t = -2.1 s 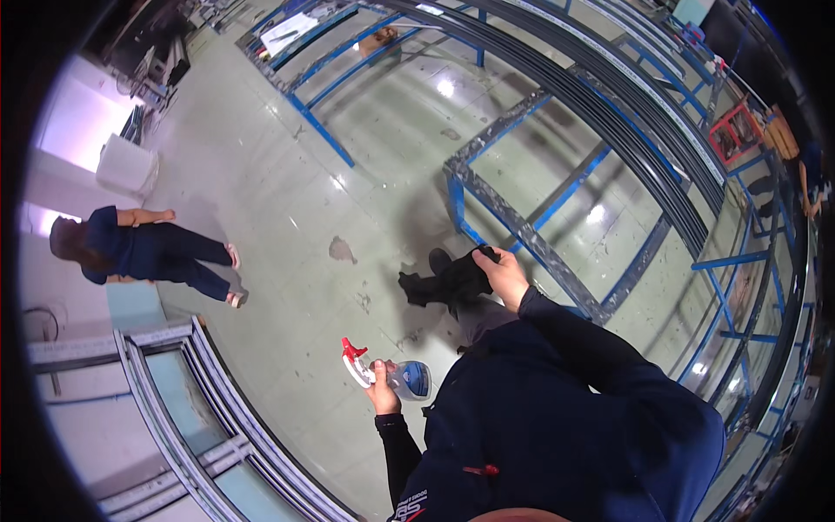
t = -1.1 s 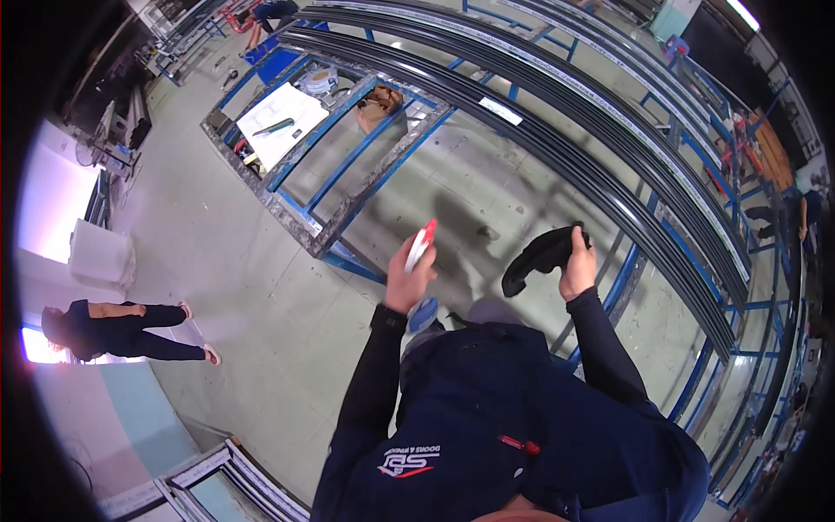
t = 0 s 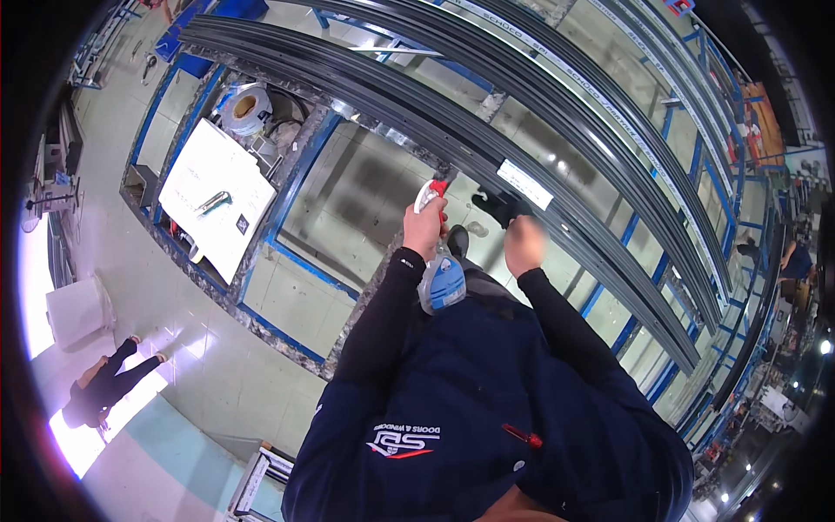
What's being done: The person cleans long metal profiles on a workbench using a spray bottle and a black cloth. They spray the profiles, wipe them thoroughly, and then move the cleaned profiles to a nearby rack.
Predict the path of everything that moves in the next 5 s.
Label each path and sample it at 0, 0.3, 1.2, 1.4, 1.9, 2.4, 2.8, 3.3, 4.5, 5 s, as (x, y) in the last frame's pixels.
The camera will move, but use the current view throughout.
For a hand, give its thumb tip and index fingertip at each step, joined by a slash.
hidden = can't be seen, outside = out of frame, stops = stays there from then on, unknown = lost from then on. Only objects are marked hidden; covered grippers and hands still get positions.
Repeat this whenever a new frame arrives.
clear spray bottle with red trigger: (438, 261) (390, 254) (222, 139) (225, 129) (237, 126) stops
black cloth: (500, 206) (484, 197) (447, 167) (468, 178) (415, 146) (456, 165) (461, 206) (445, 197) (481, 183) (492, 179)
left hand: (442, 200)/(442, 206) (403, 196)/(404, 193) (202, 129)/(212, 133) (209, 116)/(213, 121) (229, 109)/(222, 118) (276, 143)/(264, 154) (468, 225)/(464, 198) (442, 203)/(452, 208) (444, 109)/(429, 126) (511, 153)/(495, 160)
right hand: (510, 223)/(515, 218) (489, 217)/(492, 207) (435, 186)/(437, 183) (458, 201)/(462, 197) (398, 164)/(404, 162) (430, 185)/(435, 180) (485, 216)/(489, 228) (540, 236)/(553, 182) (567, 220)/(548, 167) (570, 219)/(549, 168)

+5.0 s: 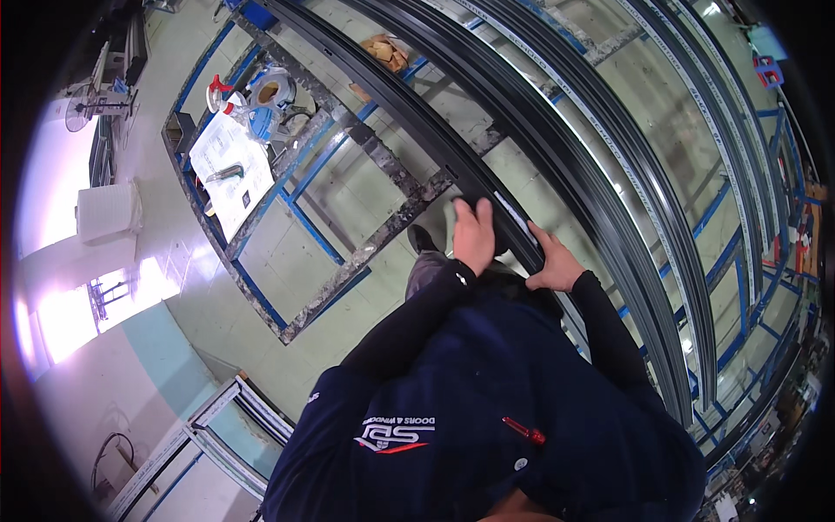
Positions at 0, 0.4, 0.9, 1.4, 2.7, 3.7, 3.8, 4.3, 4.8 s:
clear spray bottle with red trigger: (250, 115) (250, 115) (250, 115) (250, 115) (250, 115) (250, 115) (250, 115) (258, 101) (361, 112)
black cloth: (457, 222) (464, 232) (456, 201) (429, 189) (403, 204) (363, 224) (374, 214) (394, 224) (384, 220)
long dark metal profile with white label: (506, 224) (498, 213) (498, 207) (496, 210) (475, 226) (481, 231) (487, 215) stops
left hand: (482, 201)/(471, 201) (443, 161)/(441, 166) (431, 138)/(432, 144) (401, 112)/(388, 119) (407, 109)/(383, 102) (330, 211)/(343, 216) (360, 213)/(371, 218) (377, 238)/(386, 247) (377, 237)/(384, 245)
right hand: (532, 283)/(533, 222) (527, 283)/(531, 222) (530, 282)/(533, 221) (524, 285)/(530, 224) (506, 291)/(521, 233) (377, 172)/(383, 129) (307, 152)/(307, 106) (220, 80)/(229, 73) (338, 109)/(353, 98)

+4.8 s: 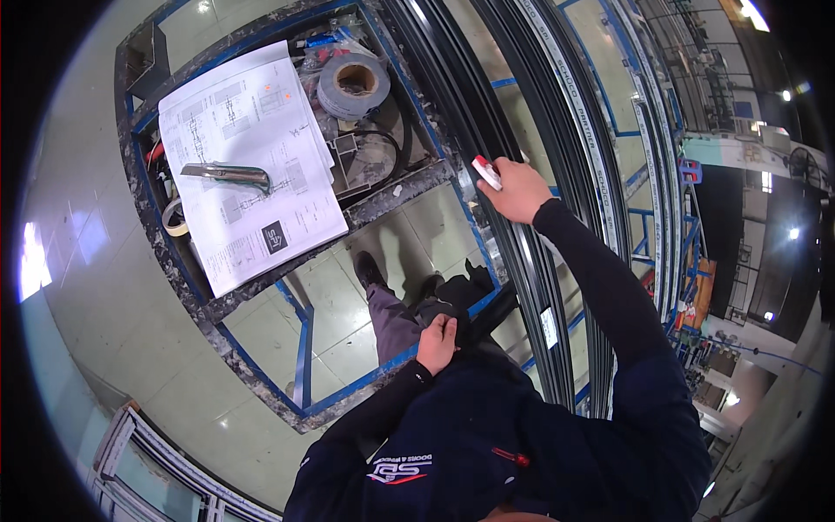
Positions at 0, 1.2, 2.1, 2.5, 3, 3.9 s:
clear spray bottle with red trigger: (504, 198) (499, 66) (508, 38) (403, 112) (354, 148) (378, 150)
black cloth: (459, 303) (457, 287) (454, 286) (454, 288) (470, 329) (521, 434)
long dark metal profile with white label: (544, 311) (544, 311) (544, 311) (544, 311) (544, 311) (519, 300)
left hand: (454, 320)/(454, 327) (457, 319)/(460, 326) (459, 318)/(462, 326) (455, 314)/(458, 323) (456, 303)/(460, 310) unknown
right hand: (483, 182)/(498, 175) (430, 4)/(443, 17) outside (350, 69)/(355, 52) (319, 185)/(302, 139) (498, 264)/(523, 210)

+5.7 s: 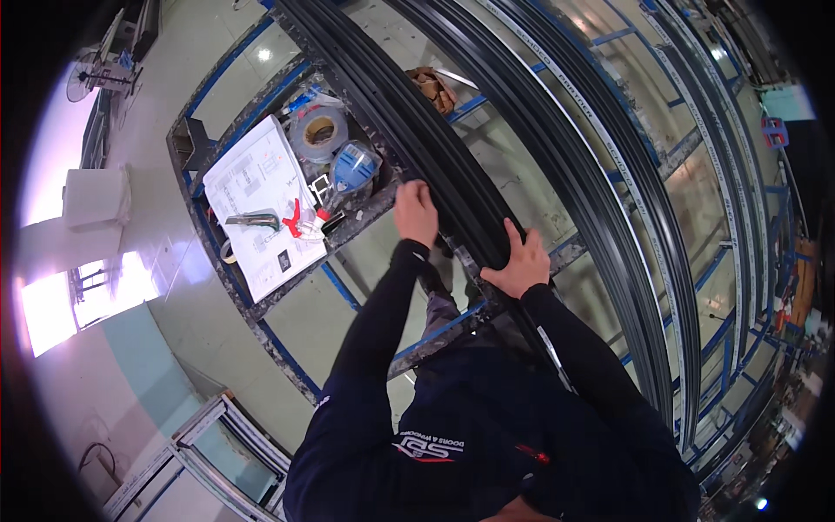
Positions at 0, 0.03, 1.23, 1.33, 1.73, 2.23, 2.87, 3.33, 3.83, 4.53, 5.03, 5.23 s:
black cloth: (437, 248) (434, 233) (321, 304) (292, 307) (281, 294) (395, 219) (404, 190) (427, 190) (408, 152) (442, 241) (450, 244) (440, 214)
long dark metal profile with white label: (535, 333) (537, 332) (535, 318) (539, 327) (544, 322) (545, 321) (556, 323) (560, 324) (557, 325) (544, 323) (540, 318) (540, 318)
left hand: (417, 176)/(415, 175) (414, 169)/(412, 168) (351, 384)/(356, 360) (311, 419)/(324, 406) (293, 437)/(298, 425) (367, 199)/(368, 196) (367, 111)/(363, 115) (396, 154)/(390, 159) (440, 157)/(423, 142) (482, 267)/(462, 239) (450, 256)/(437, 229) (470, 252)/(436, 226)
right hand: (491, 269)/(512, 216) (491, 269)/(511, 216) (483, 260)/(517, 206) (482, 259)/(516, 203) (492, 257)/(516, 202) (489, 231)/(518, 210) (502, 236)/(498, 231) (506, 235)/(494, 225) (502, 236)/(495, 228) (494, 237)/(494, 225) (439, 249)/(431, 233) (414, 153)/(417, 144)

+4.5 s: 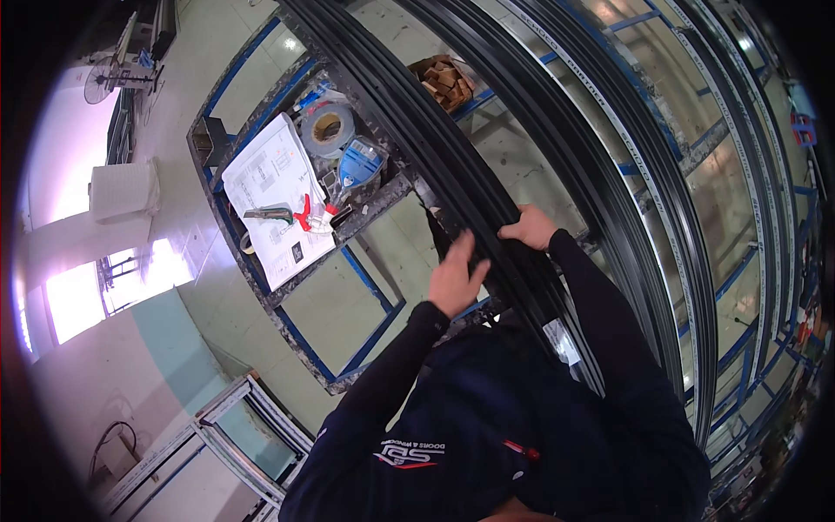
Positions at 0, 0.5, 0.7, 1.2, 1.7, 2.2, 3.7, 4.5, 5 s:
black cloth: (446, 238) (442, 244) (437, 213) (459, 231) (440, 188) (434, 187) (439, 184) (431, 189) (425, 193)
left hand: (485, 265)/(467, 236) (439, 257)/(428, 229) (469, 251)/(437, 223) (457, 257)/(452, 249) (449, 236)/(446, 223) (447, 236)/(442, 220) (451, 237)/(445, 220) (450, 237)/(446, 222) (439, 235)/(435, 220)
right hand: (502, 234)/(504, 221) (431, 249)/(427, 232) (405, 154)/(410, 144) (460, 161)/(459, 155) (412, 113)/(413, 107) (415, 116)/(423, 103) (412, 111)/(419, 108) (405, 110)/(412, 99) (412, 118)/(410, 104)

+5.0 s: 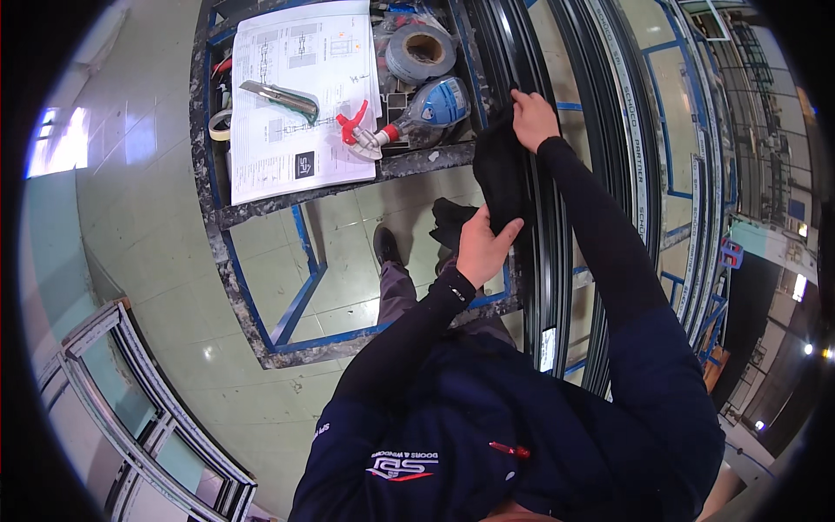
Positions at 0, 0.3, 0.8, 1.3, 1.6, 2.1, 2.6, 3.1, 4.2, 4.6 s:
black cloth: (500, 172) (503, 161) (512, 163) (510, 186) (508, 227) (501, 216) (499, 193) (502, 174) (498, 172) (492, 273)
left hand: (519, 222)/(513, 205) (517, 213)/(509, 196) (524, 210)/(516, 197) (525, 231)/(523, 216) (511, 209)/(516, 208) (502, 227)/(500, 217) (505, 213)/(502, 202) (509, 199)/(506, 187) (506, 196)/(497, 195) (478, 286)/(480, 273)
right hand: (514, 98)/(515, 86) (515, 90)/(518, 84) (513, 85)/(510, 82) (519, 101)/(519, 101) (523, 154)/(522, 155) (512, 115)/(516, 111) (512, 109)/(510, 105) (515, 103)/(513, 98) (504, 81)/(506, 81) (552, 253)/(553, 244)

